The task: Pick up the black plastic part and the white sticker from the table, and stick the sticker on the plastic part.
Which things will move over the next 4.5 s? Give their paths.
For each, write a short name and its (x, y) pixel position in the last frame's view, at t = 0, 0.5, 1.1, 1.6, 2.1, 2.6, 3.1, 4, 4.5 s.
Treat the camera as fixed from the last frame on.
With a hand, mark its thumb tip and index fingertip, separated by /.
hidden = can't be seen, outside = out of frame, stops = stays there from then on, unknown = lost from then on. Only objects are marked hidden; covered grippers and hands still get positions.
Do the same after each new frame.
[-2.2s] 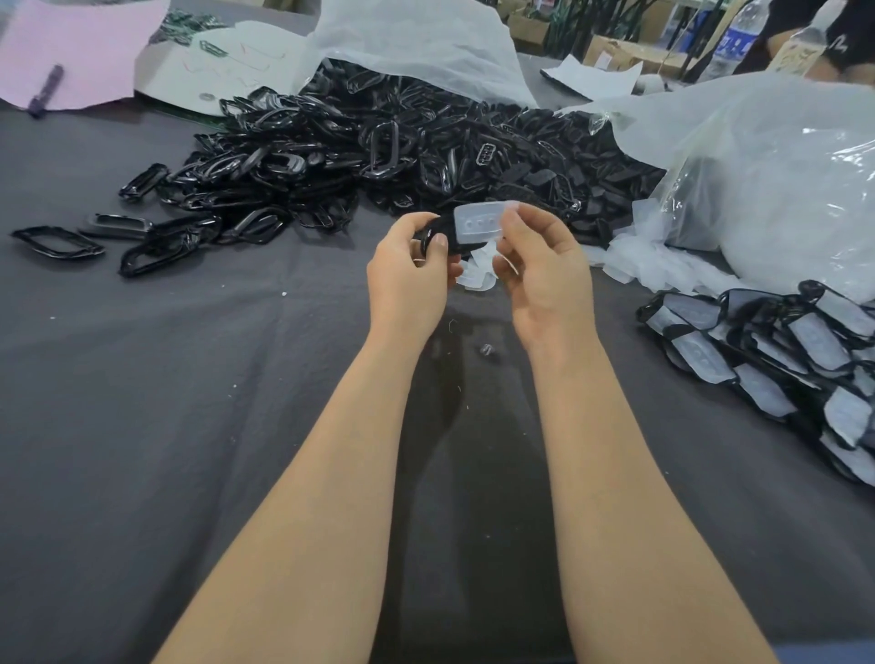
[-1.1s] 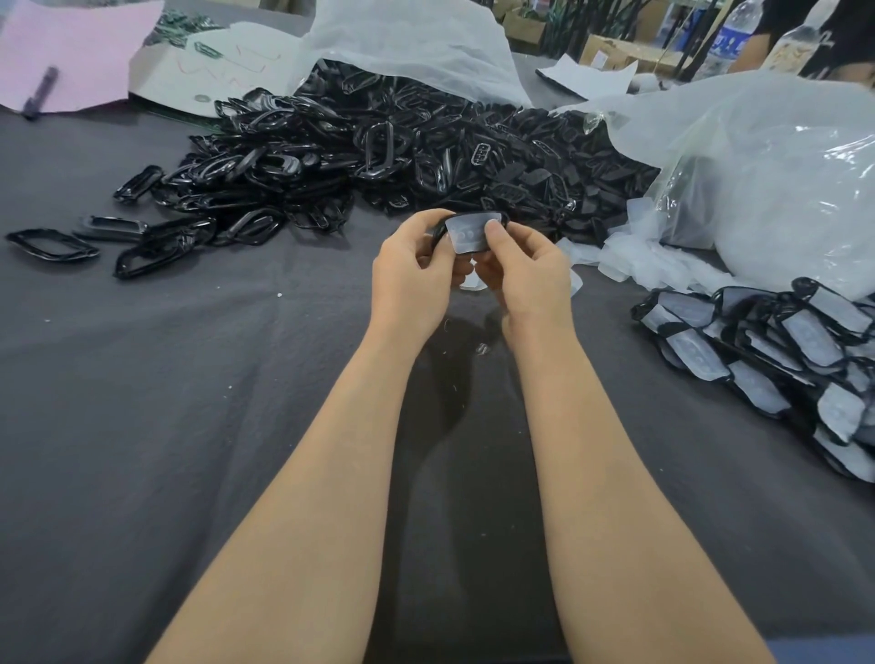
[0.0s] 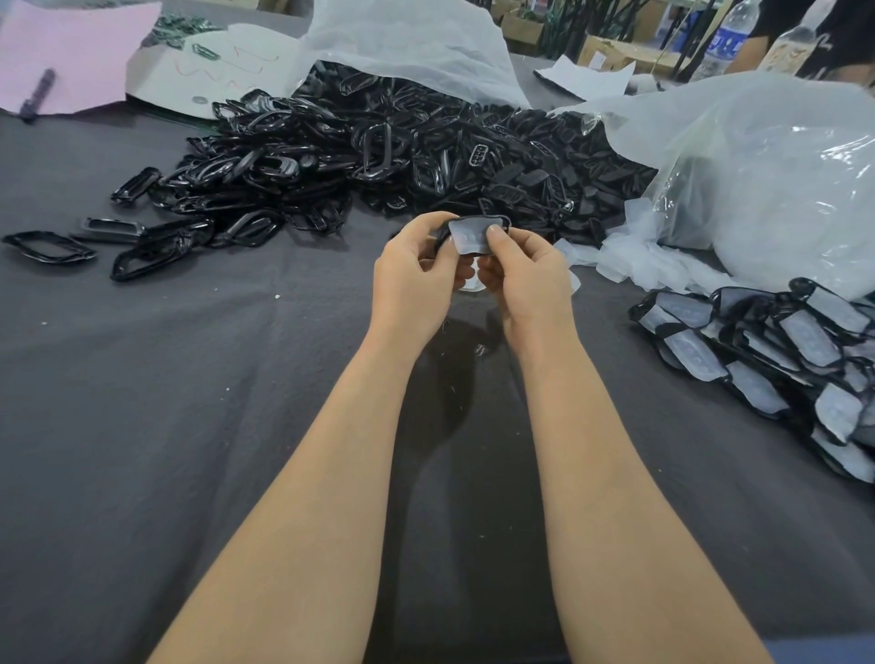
black plastic buckle part: (470, 234) (468, 236) (472, 237) (460, 241) (459, 241) (459, 245) (453, 244) (451, 244) (447, 249)
translucent white sticker: (473, 235) (472, 237) (475, 237) (463, 240) (461, 239) (462, 244) (455, 243) (455, 240) (450, 247)
left hand: (446, 245)/(464, 219) (445, 246)/(459, 220) (451, 244)/(462, 223) (453, 245)/(448, 231) (450, 236)/(448, 229) (452, 239)/(451, 235) (442, 240)/(446, 239) (437, 241)/(438, 242) (433, 241)/(438, 243)
right hand: (487, 230)/(484, 237) (487, 231)/(479, 239) (490, 231)/(483, 235) (477, 232)/(470, 238) (462, 242)/(456, 241) (478, 238)/(465, 242) (474, 235)/(483, 226) (468, 240)/(476, 232) (470, 241)/(468, 240)

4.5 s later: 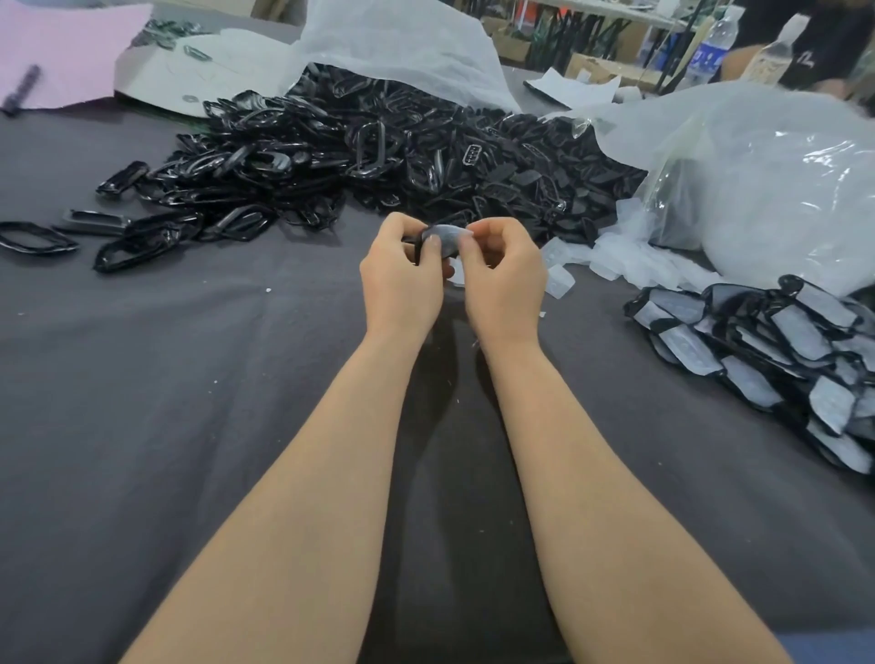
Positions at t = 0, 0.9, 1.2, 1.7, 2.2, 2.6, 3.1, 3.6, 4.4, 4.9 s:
left hand: (428, 234)/(434, 235) (437, 229)/(441, 222) (436, 227)/(440, 223) (439, 228)/(440, 219) (448, 225)/(446, 223) (441, 230)/(453, 221) (434, 231)/(442, 221) (432, 234)/(436, 235) (429, 244)/(427, 223) (428, 234)/(436, 222)

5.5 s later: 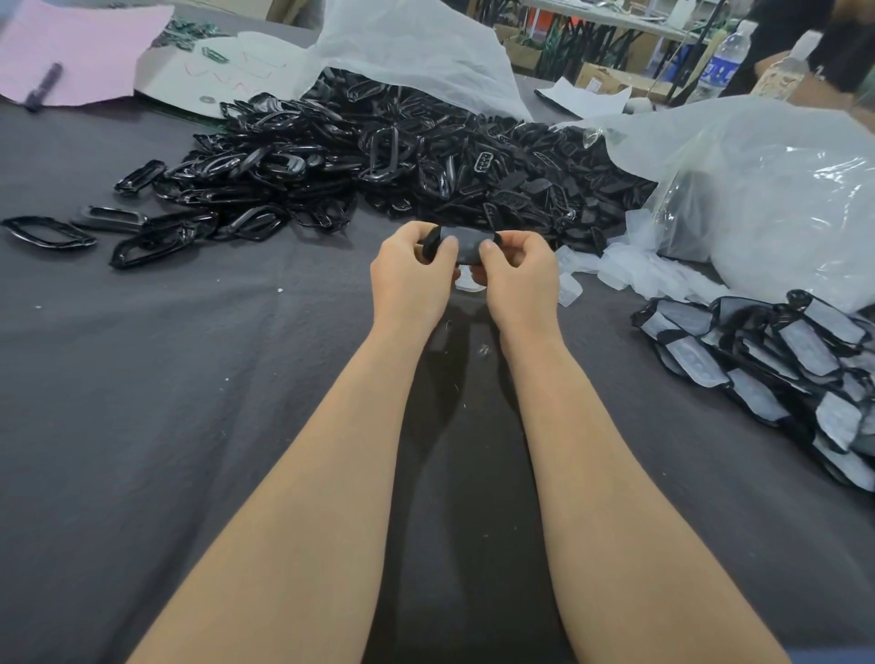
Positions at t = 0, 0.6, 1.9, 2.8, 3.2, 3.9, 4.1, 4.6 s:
left hand: (450, 236)/(453, 234) (432, 233)/(445, 241) (454, 239)/(453, 232) (448, 238)/(452, 235) (448, 248)/(449, 240) (440, 251)/(451, 238) (450, 250)/(457, 238) (441, 252)/(451, 242)
right hand: (482, 243)/(487, 238) (476, 245)/(483, 237) (479, 242)/(486, 230) (474, 243)/(483, 234) (462, 250)/(472, 229) (477, 250)/(476, 231) stops

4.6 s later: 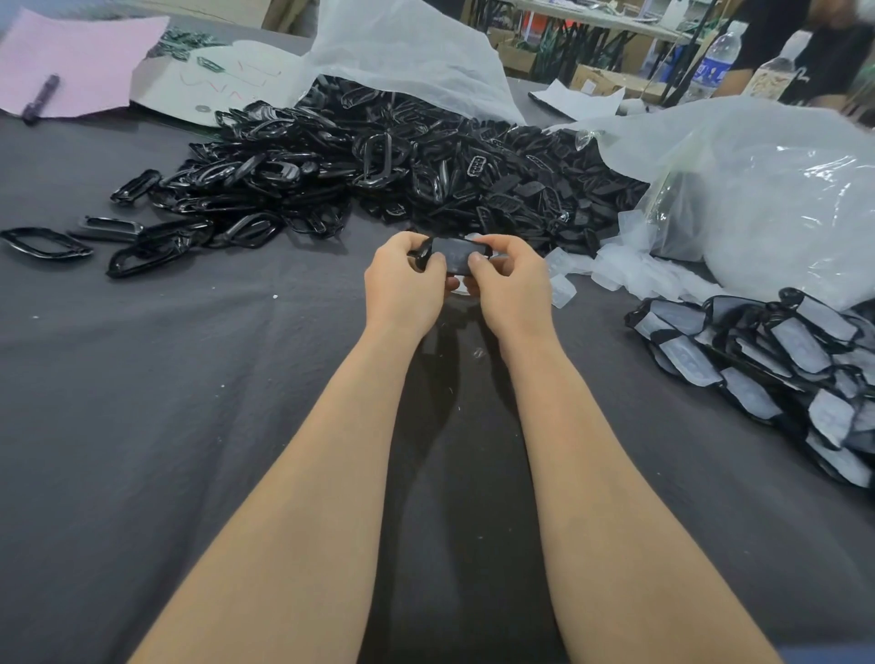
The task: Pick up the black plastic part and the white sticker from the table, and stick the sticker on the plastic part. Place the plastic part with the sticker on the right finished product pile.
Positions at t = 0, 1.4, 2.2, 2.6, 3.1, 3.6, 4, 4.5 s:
black plastic buckle part: (455, 256) (462, 257) (693, 319) (645, 320) stops
translucent white sticker: (459, 255) (465, 257) (696, 317) (648, 323) stops
black plastic buckle frame: hidden hidden hidden hidden hidden (318, 236) (356, 232) (378, 237)
left hand: (434, 255)/(443, 245) (450, 252)/(448, 247) (681, 319)/(658, 300) (632, 264)/(616, 247) (326, 212)/(328, 195) (244, 226)/(243, 205) (287, 219)/(281, 203) (350, 222)/(361, 228)
right hand: (470, 259)/(467, 242) (484, 256)/(477, 244) (735, 338)/(735, 336) (711, 293)/(714, 289) (359, 232)/(350, 216) (324, 251)/(321, 240) (372, 247)/(353, 227) (423, 226)/(391, 210)

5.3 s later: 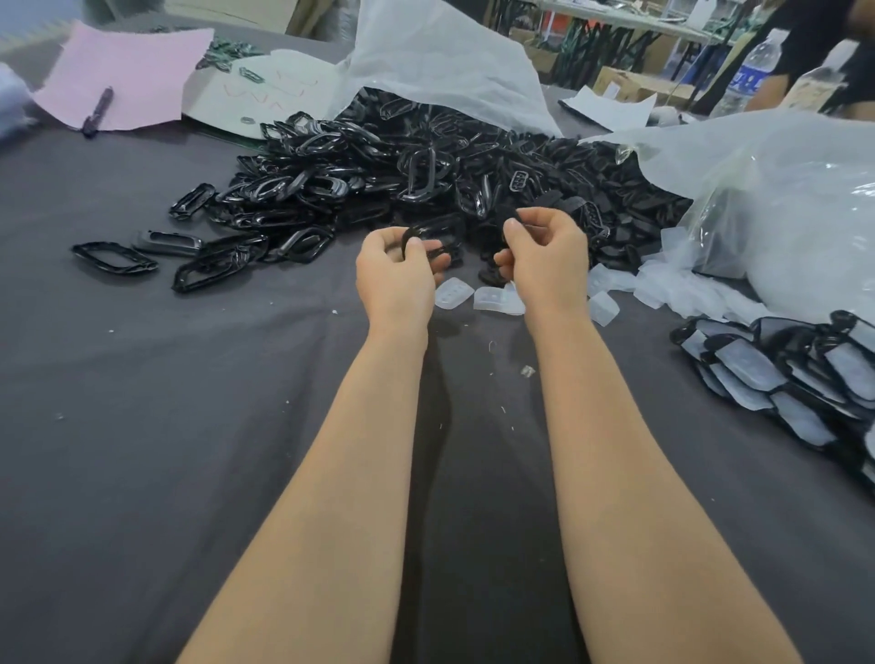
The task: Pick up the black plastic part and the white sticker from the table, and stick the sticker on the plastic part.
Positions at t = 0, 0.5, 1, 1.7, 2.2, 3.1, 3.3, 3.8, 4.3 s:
black plastic buckle frame: (431, 241) (501, 273) (505, 267) (498, 265) (437, 237) (481, 246) (486, 247) (497, 250) (500, 252)
black plastic insert: (492, 233) (512, 269) (509, 267) (502, 265) (440, 236) (485, 244) (490, 246) (502, 249) (506, 252)
translucent white sticker: (496, 300) hidden hidden hidden (501, 296) (562, 269) (567, 246) (592, 219) (548, 237)
left hand: (406, 245)/(411, 231) (505, 271)/(504, 263) (491, 257)/(488, 254) (480, 258)/(489, 253) (424, 246)/(414, 240) (465, 253)/(466, 242) (470, 251)/(469, 238) (482, 258)/(478, 241) (486, 258)/(483, 238)
right hand: (510, 224)/(511, 216) (524, 272)/(530, 264) (526, 262)/(527, 262) (541, 259)/(545, 253) (503, 286)/(501, 283) (579, 258)/(574, 255) (574, 251)/(572, 245) (591, 238)/(601, 232) (563, 244)/(571, 238)

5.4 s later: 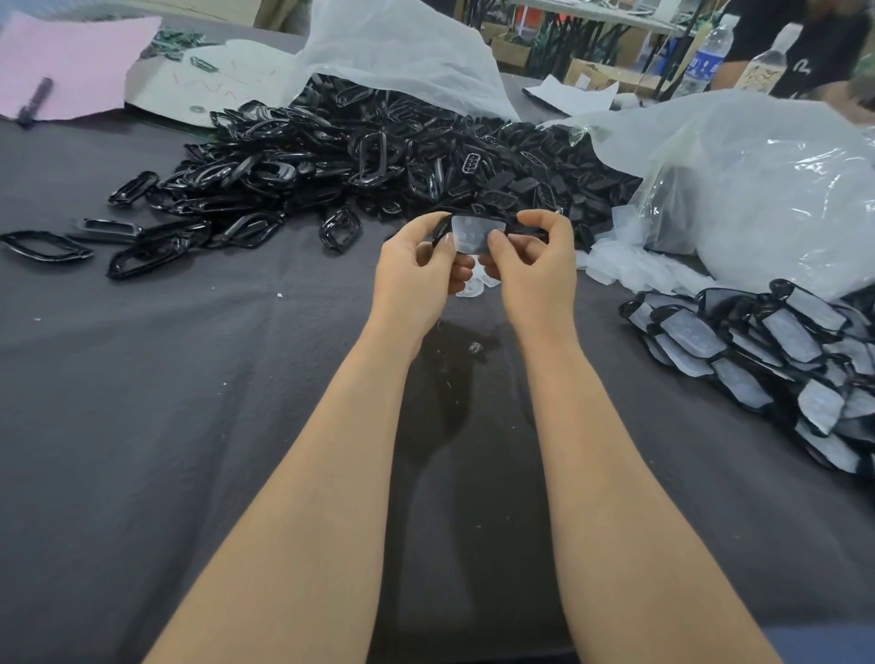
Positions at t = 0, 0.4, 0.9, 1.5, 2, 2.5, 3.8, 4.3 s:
black plastic buckle frame: (476, 233) (473, 237) (471, 243) (456, 254) (453, 258) (453, 256) (461, 247) (472, 249)
black plastic insert: (477, 234) (477, 238) (472, 243) (458, 254) (455, 258) (457, 256) (464, 247) (473, 249)
translucent white sticker: (477, 234) (480, 238) (474, 243) (459, 254) (455, 258) (458, 256) (465, 247) (474, 248)
left hand: (445, 239)/(447, 215) (448, 239)/(454, 212) (436, 231)/(450, 217) (446, 242)/(446, 225) (417, 224)/(427, 230) (443, 246)/(443, 239) (435, 259)/(454, 235) (449, 259)/(465, 237)
right hand: (495, 236)/(515, 219) (495, 239)/(492, 237) (493, 241)/(494, 242) (476, 244)/(482, 247) (470, 249)/(472, 254) (474, 246)/(477, 249) (481, 256)/(484, 242) (477, 250)/(490, 242)

